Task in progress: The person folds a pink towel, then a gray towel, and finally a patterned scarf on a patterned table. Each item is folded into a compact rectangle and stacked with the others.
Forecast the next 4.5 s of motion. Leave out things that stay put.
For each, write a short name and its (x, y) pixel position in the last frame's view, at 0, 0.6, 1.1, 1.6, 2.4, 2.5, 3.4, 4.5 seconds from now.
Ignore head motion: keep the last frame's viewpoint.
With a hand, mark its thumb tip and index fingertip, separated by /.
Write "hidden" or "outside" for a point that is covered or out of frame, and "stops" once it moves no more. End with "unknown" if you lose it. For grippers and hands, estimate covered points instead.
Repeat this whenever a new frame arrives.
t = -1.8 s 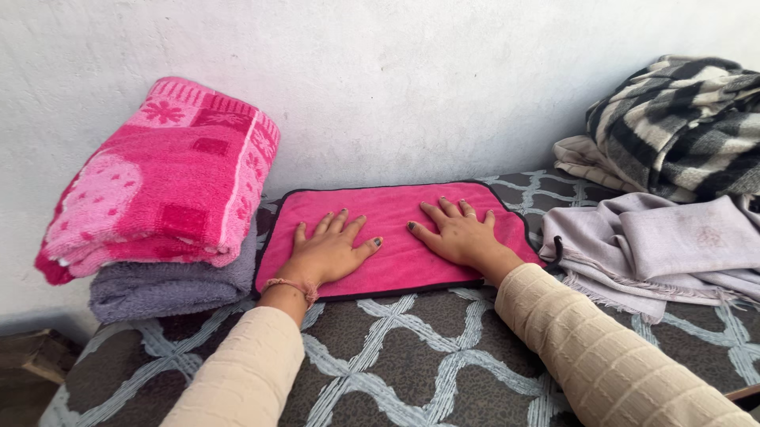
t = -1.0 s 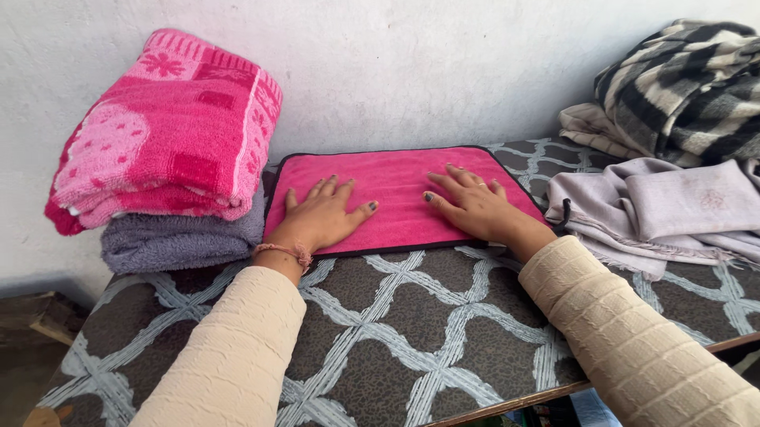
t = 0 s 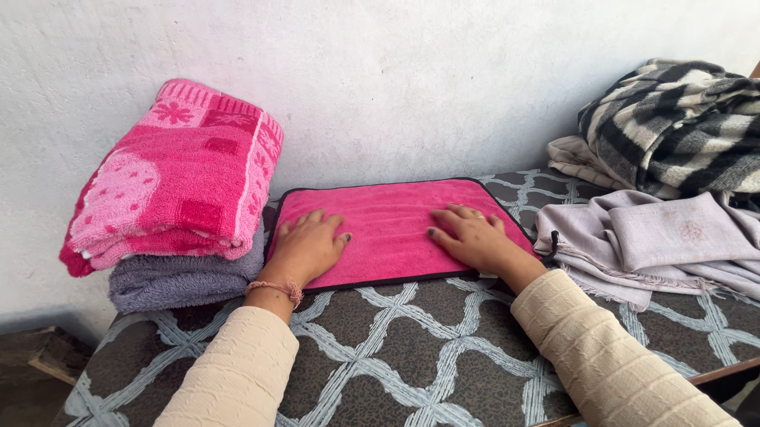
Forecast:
pink and gray towel with black trim: (392, 231) (396, 218) (404, 202) (404, 222) (393, 226) (396, 230) (396, 226) (413, 215)
left hand: (348, 238)/(340, 217) (367, 259)/(380, 237) (304, 189)/(312, 176) (308, 193)/(295, 199) (284, 206)/(277, 194) (286, 209)/(277, 194) (289, 212)/(284, 209) (327, 219)/(316, 208)
right hand: (429, 235)/(432, 211) (440, 257)/(413, 232) (510, 183)/(506, 174) (505, 178)/(515, 186) (477, 193)/(488, 173) (486, 195)/(500, 177) (486, 206)/(487, 178) (457, 228)/(452, 206)

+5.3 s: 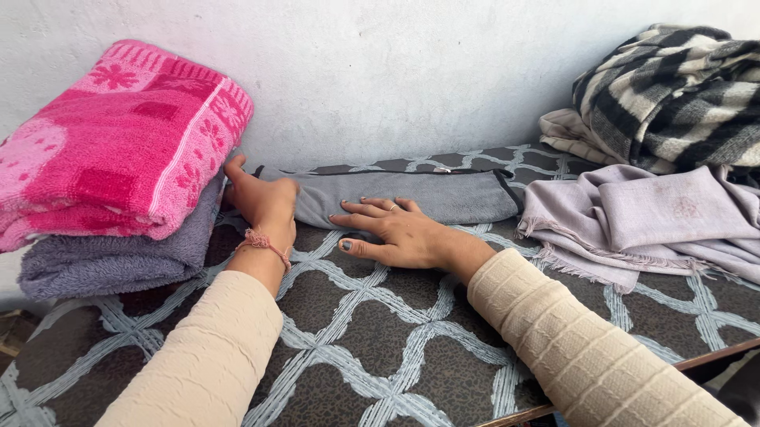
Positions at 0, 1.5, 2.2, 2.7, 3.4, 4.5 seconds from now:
pink and gray towel with black trim: (392, 195) (412, 192) (378, 191) (360, 151) (408, 200) (441, 283)
left hand: (294, 187)/(242, 156) (350, 227)/(361, 204) (311, 211)/(328, 197) (250, 131)/(237, 115) (338, 172)/(322, 147) (365, 203)/(354, 194)
right hand: (344, 251)/(332, 219) (383, 212)/(376, 183) (437, 213)/(413, 188) (461, 146)/(462, 125) (432, 176)/(411, 191) (424, 198)/(411, 177)

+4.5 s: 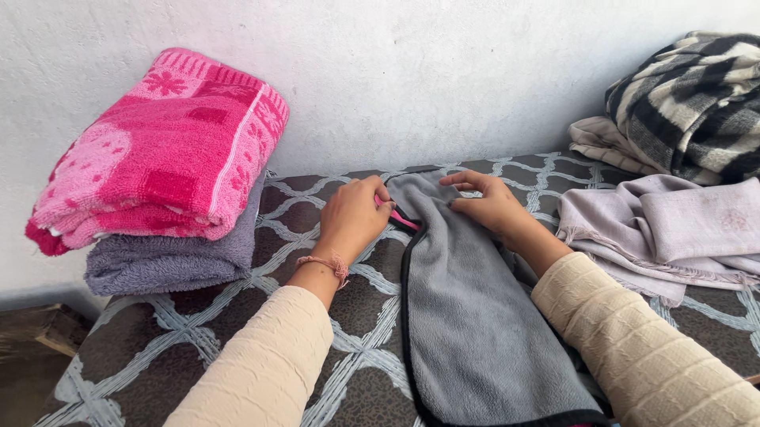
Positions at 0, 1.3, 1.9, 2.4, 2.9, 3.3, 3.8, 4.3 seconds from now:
pink and gray towel with black trim: (469, 291) (403, 260) (424, 280) (426, 283) (415, 276) (414, 276) (414, 285) (413, 287)
left hand: (395, 209)/(384, 200) (356, 197)/(339, 173) (375, 189)/(359, 181) (377, 196)/(369, 171) (360, 195)/(357, 173) (351, 191)/(341, 164) (328, 179)/(327, 163) (330, 183)/(337, 177)
right hand: (454, 205)/(441, 184) (392, 257)/(378, 221) (396, 219)/(402, 202) (398, 232)/(399, 191) (390, 239)/(389, 201) (387, 245)/(388, 206) (371, 248)/(339, 239) (364, 248)/(346, 236)

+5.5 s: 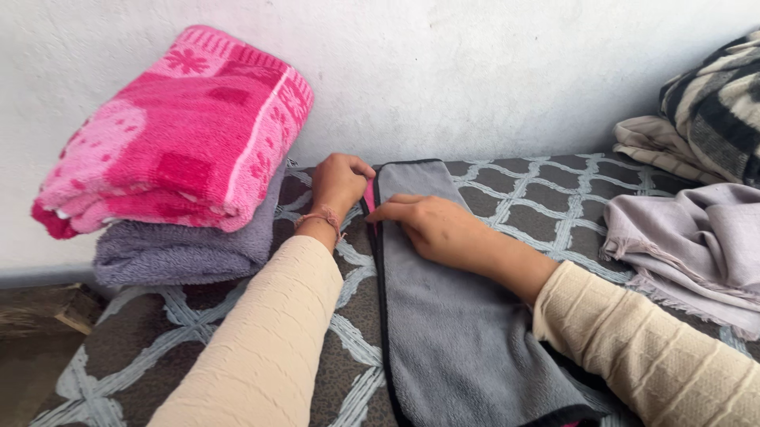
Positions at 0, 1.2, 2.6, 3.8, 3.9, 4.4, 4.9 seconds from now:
pink and gray towel with black trim: (451, 291) (450, 291) (436, 271) (450, 257) (439, 245) (448, 246) (445, 240)
left hand: (361, 177)/(372, 173) (365, 161)/(366, 176) (397, 160)/(399, 149) (402, 211)/(399, 185) (400, 210)/(395, 196) (412, 223)/(408, 200) (393, 237)/(402, 221)
right hand: (406, 226)/(369, 219) (394, 226)/(389, 214) (378, 258)/(373, 213) (413, 227)/(432, 187) (414, 211)/(440, 180) (435, 233)/(428, 201) (437, 328)/(401, 234)

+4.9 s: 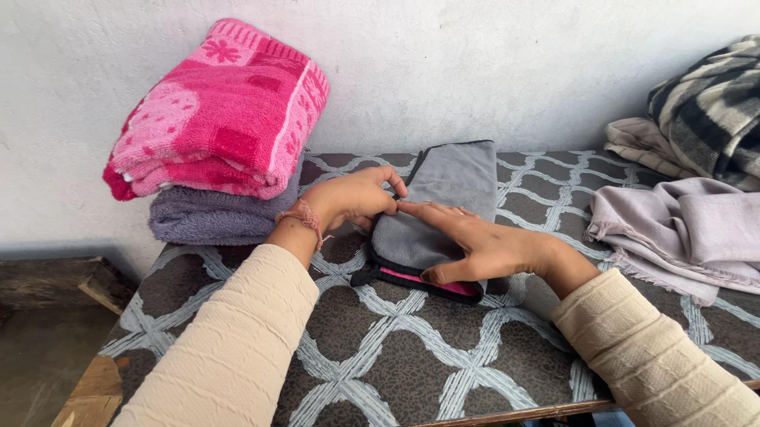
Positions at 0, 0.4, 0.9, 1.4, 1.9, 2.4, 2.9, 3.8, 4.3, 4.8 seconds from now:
pink and gray towel with black trim: (442, 213) (449, 205) (454, 204) (463, 218) (466, 214) (467, 219) (467, 227) (452, 275) (455, 281) (450, 276)
left hand: (395, 211)/(403, 198) (399, 222)/(408, 208) (413, 228)/(428, 215) (409, 262)/(417, 249) (422, 261)/(437, 256) (415, 259)/(433, 234) (424, 248)/(422, 241) (390, 165)/(387, 164) (394, 177)/(386, 176) (381, 161)/(378, 155)
right hand: (432, 286)/(403, 206) (465, 272)/(414, 219) (501, 252)/(453, 216) (503, 291)/(467, 263) (497, 293)/(484, 279) (472, 306)/(455, 285) (450, 331)/(464, 304) (398, 244)/(392, 204) (395, 248)/(389, 207) (403, 229)/(411, 192)

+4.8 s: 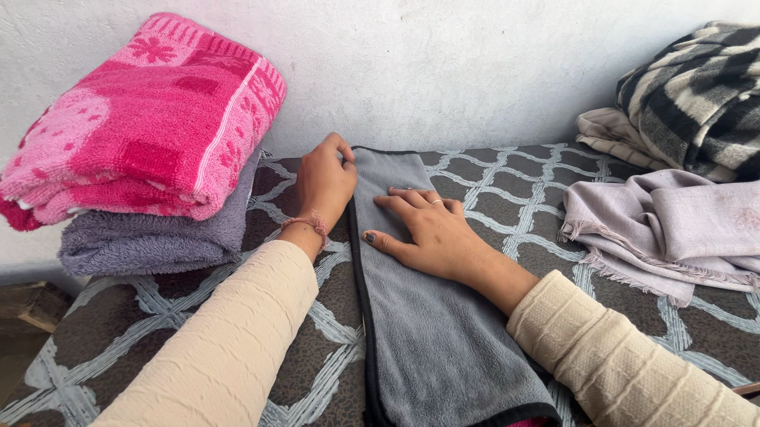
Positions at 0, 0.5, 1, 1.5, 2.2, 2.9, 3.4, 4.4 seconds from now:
pink and gray towel with black trim: (427, 287) (430, 285) (426, 284) (433, 294) (426, 271) (405, 238) (417, 245) (407, 266)
left hand: (351, 167)/(348, 161) (377, 182)/(378, 166) (365, 182)/(360, 155) (367, 195)/(369, 179) (380, 206)/(380, 195) (373, 207)/(367, 177) (410, 267)/(414, 259) (425, 208)/(439, 202)
right hand: (373, 242)/(382, 201) (397, 196)/(387, 175) (402, 206)/(400, 180) (412, 222)/(403, 201) (419, 214)/(429, 179) (392, 224)/(404, 185) (444, 269)/(421, 238) (415, 240)/(405, 222)

